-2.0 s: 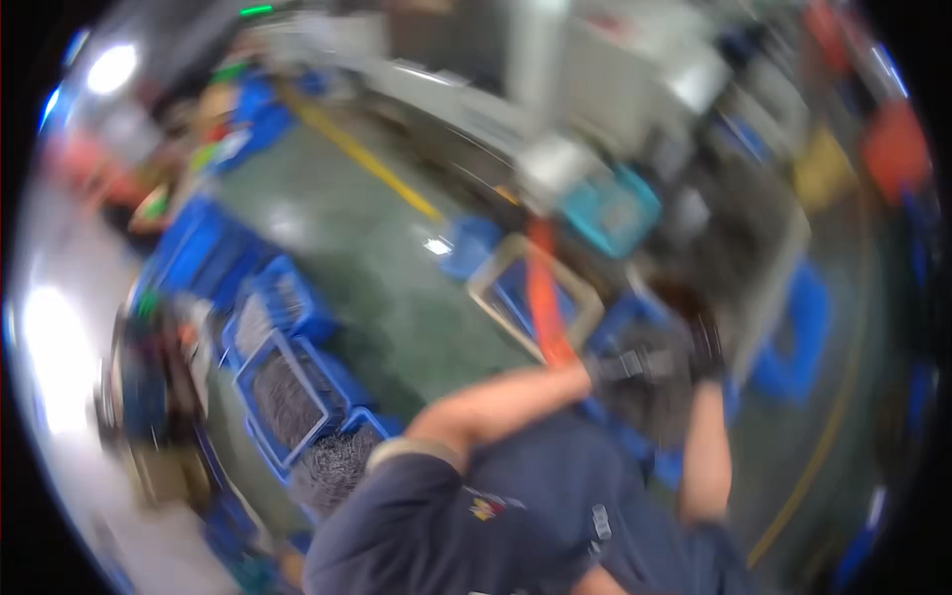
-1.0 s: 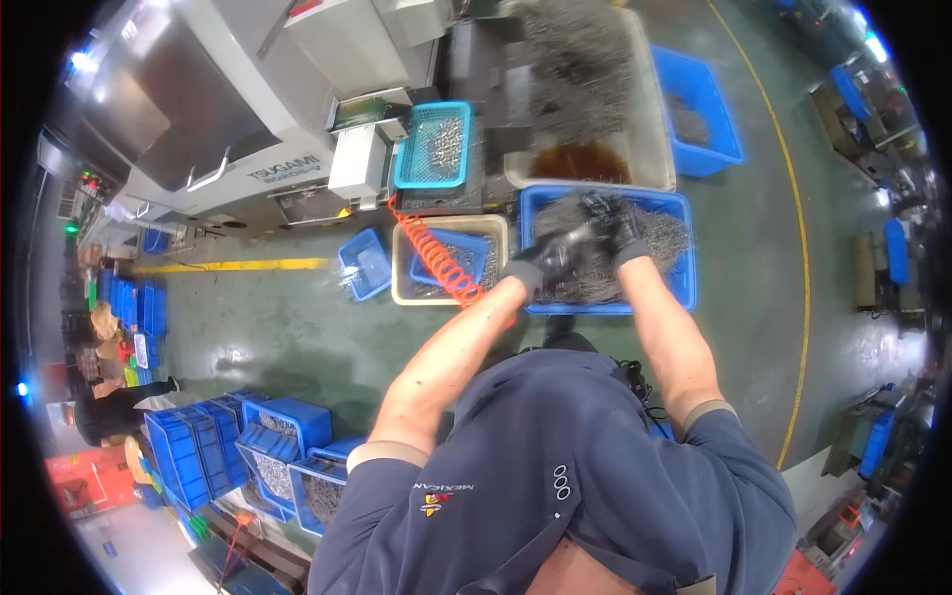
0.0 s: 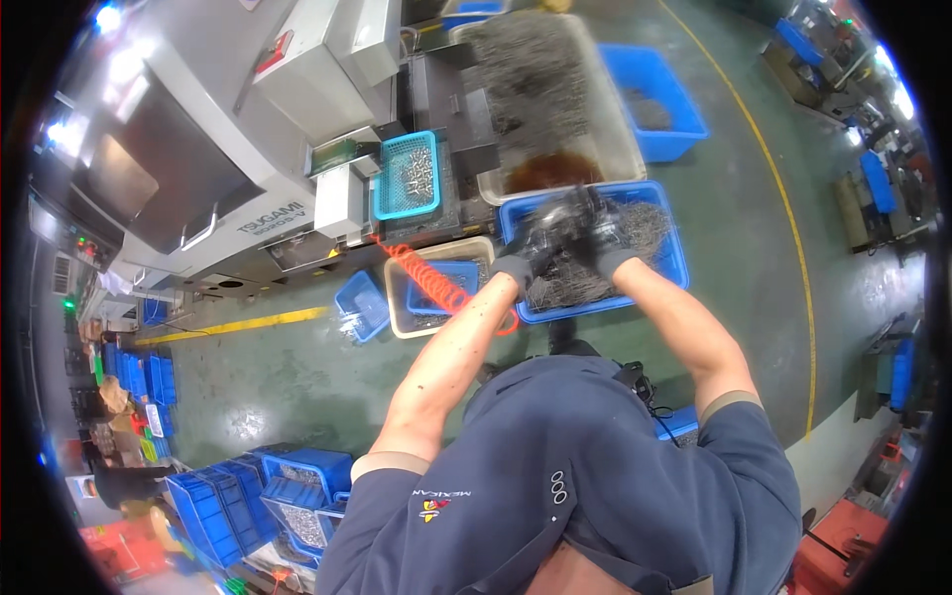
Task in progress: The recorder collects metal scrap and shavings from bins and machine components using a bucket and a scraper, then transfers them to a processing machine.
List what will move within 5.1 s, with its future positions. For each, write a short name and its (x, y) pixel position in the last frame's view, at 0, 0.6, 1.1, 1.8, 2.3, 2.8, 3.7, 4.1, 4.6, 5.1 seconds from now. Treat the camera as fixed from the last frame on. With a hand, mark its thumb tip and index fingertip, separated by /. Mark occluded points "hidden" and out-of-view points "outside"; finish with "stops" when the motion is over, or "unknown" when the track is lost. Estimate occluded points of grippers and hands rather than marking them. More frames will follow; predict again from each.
metal air gun: (583, 211) (584, 227) (590, 211) (586, 210) (573, 207) (556, 201) (421, 330) (522, 536) (500, 550) (561, 522)
orange coiled air hose: (431, 281) (433, 277) (435, 276) (435, 277) (439, 276) (436, 277) (422, 271) (466, 447) (448, 432) (451, 411)
left hand: (567, 228)/(570, 219) (590, 230)/(594, 211) (572, 215)/(571, 202) (570, 231)/(573, 215) (577, 224)/(581, 207) (571, 213)/(572, 200) (447, 312)/(434, 303) (449, 529)/(431, 530) (530, 590)/(509, 583) (575, 549)/(547, 550)
right hand: (562, 228)/(568, 190) (577, 237)/(573, 218) (585, 225)/(577, 207) (578, 221)/(575, 194) (572, 213)/(561, 196) (561, 212)/(550, 195) (454, 336)/(417, 330) (541, 521)/(527, 546) (507, 537)/(513, 539) (566, 514)/(567, 525)

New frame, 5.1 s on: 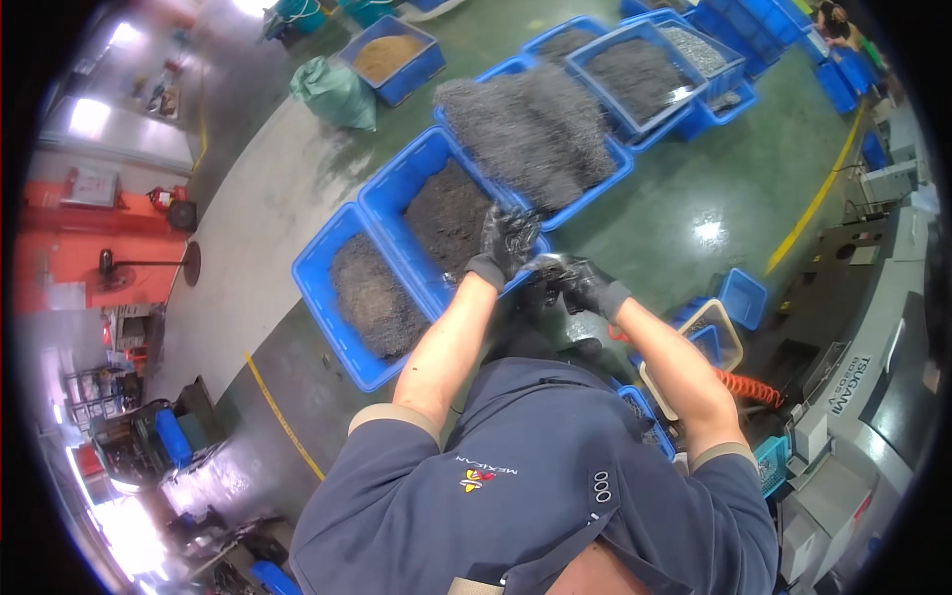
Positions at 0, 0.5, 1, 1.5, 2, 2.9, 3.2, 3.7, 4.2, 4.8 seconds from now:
metal air gun: (550, 266) (566, 255) (578, 244) (587, 247) (570, 254) (581, 255) (583, 237) (592, 327) (631, 354) (611, 327)
orange coiled air hose: (739, 385) (742, 397) (734, 386) (734, 386) (736, 388) (732, 375) (727, 399) (737, 390) (736, 391) (741, 351)
left hand: (512, 238)/(537, 216) (527, 233)/(517, 209) (577, 283)/(574, 248) (556, 277)/(554, 241) (554, 272)/(553, 242) (544, 211)/(556, 215) (546, 201)/(564, 203) (583, 197)/(602, 211) (518, 216)/(536, 221) (531, 214)/(541, 227)
right hand: (556, 283)/(539, 263) (567, 265)/(553, 246) (580, 268)/(567, 255) (590, 262)/(575, 251) (571, 277)/(563, 276) (591, 254)/(578, 254) (602, 251)/(585, 244) (612, 344)/(596, 320) (642, 379)/(641, 366) (636, 352)/(596, 316)

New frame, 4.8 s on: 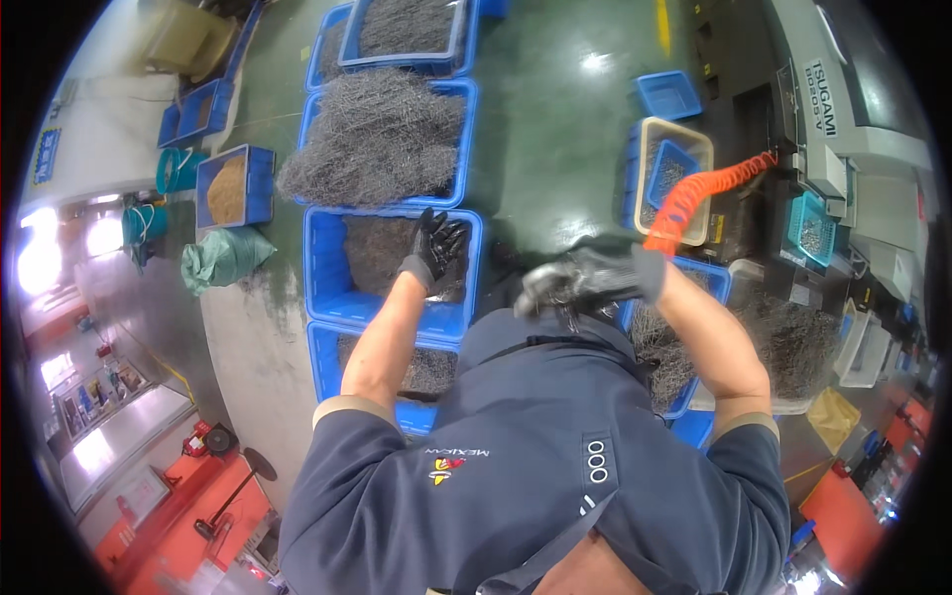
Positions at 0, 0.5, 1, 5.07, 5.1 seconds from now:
metal air gun: (547, 287) (591, 255) (655, 316) hidden hidden
orange coiled air hose: (693, 192) (704, 205) (731, 204) hidden hidden
left hand: (425, 214)/(445, 213) (415, 247)/(434, 247) (405, 245)/(422, 242) (461, 459)/(448, 450) (463, 465)/(448, 457)
right hand: (588, 291)/(528, 286) (597, 267)/(595, 272) (679, 297)/(657, 295) (468, 453)/(470, 455) (476, 461)/(479, 462)

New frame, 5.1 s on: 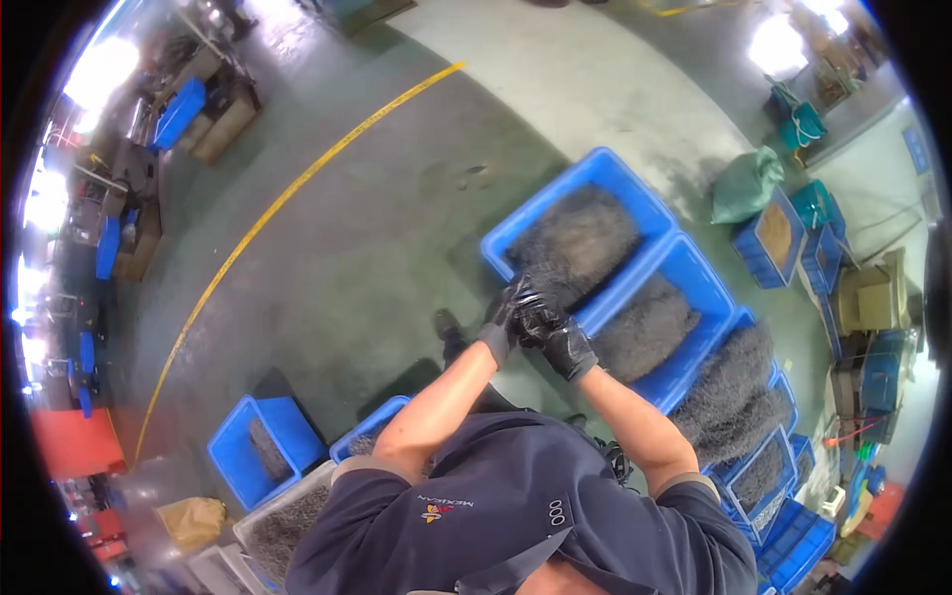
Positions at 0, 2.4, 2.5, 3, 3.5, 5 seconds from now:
left hand: (516, 284)/(538, 278) (713, 88)/(712, 96) (715, 90)/(712, 98) (748, 150)/(744, 151) (790, 207)/(786, 212) (881, 324)/(878, 324)
right hand: (532, 325)/(526, 324) (605, 176)/(599, 182) (624, 195)/(617, 199) (618, 199)/(609, 203) (674, 239)/(663, 242) (807, 430)/(802, 430)

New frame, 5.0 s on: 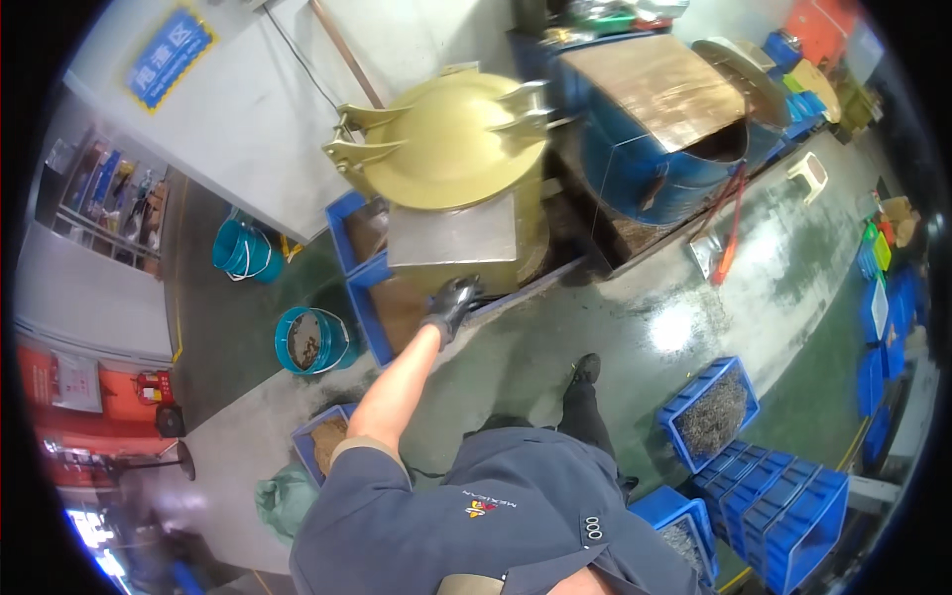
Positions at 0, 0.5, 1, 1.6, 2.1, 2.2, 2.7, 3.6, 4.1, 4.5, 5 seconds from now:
round olive-yellow machine lid: (449, 141) (446, 144) (446, 116) (287, 152) (298, 198) (230, 251) (266, 185) (297, 134) (326, 113) (364, 91) (448, 150)
round steel basket of shavings: hidden hidden hidden (446, 138) (458, 138) (429, 168) (455, 141) (451, 123) (451, 123) (451, 123) hidden
left hand: (475, 289)/(478, 291) (546, 116)/(531, 108) (507, 49)/(503, 56) (229, 51)/(234, 49) (158, 148)/(167, 142) (128, 154)/(137, 149) (175, 76)/(187, 79) (272, 5)/(276, 2) outside outside (532, 109)/(530, 102)
right hand: (629, 465)/(625, 465) (686, 292)/(672, 303) (600, 116)/(598, 112) (462, 106)/(476, 101) (449, 106)/(475, 99) (424, 113)/(445, 105) (378, 156)/(379, 159) (598, 97)/(590, 94) (601, 64)/(591, 84) (595, 57)/(580, 76) (645, 60)/(626, 78)

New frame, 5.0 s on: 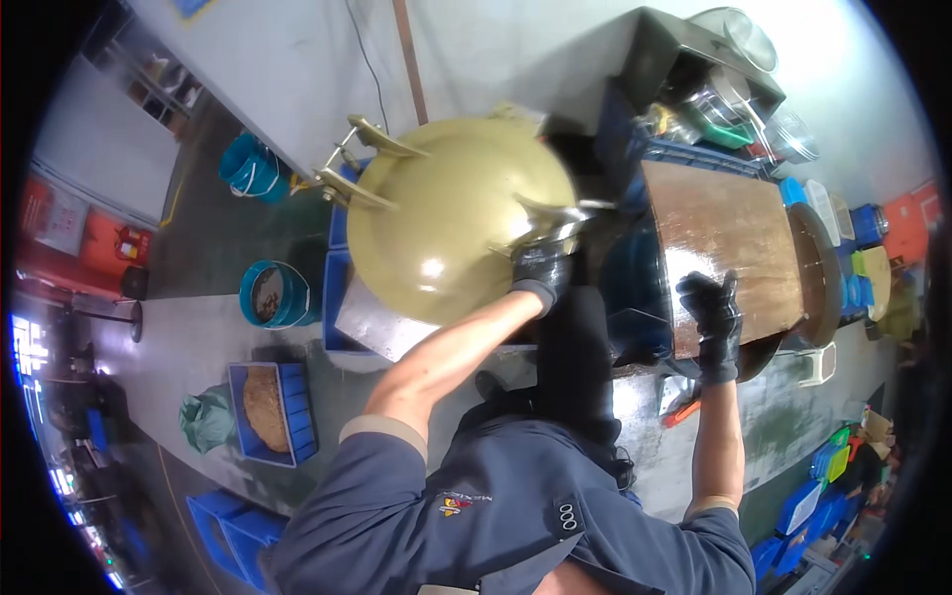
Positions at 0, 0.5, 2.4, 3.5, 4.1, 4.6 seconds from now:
left hand: (566, 244)/(571, 228) (565, 240)/(560, 232) (572, 250)/(563, 247) (566, 232)/(561, 235) (573, 233)/(565, 236) (571, 239)/(559, 240)
right hand: (733, 271)/(696, 271) (602, 105)/(599, 105) (567, 224)/(553, 218) (554, 214)/(556, 212) (560, 226)/(559, 220) (557, 226)/(558, 223)

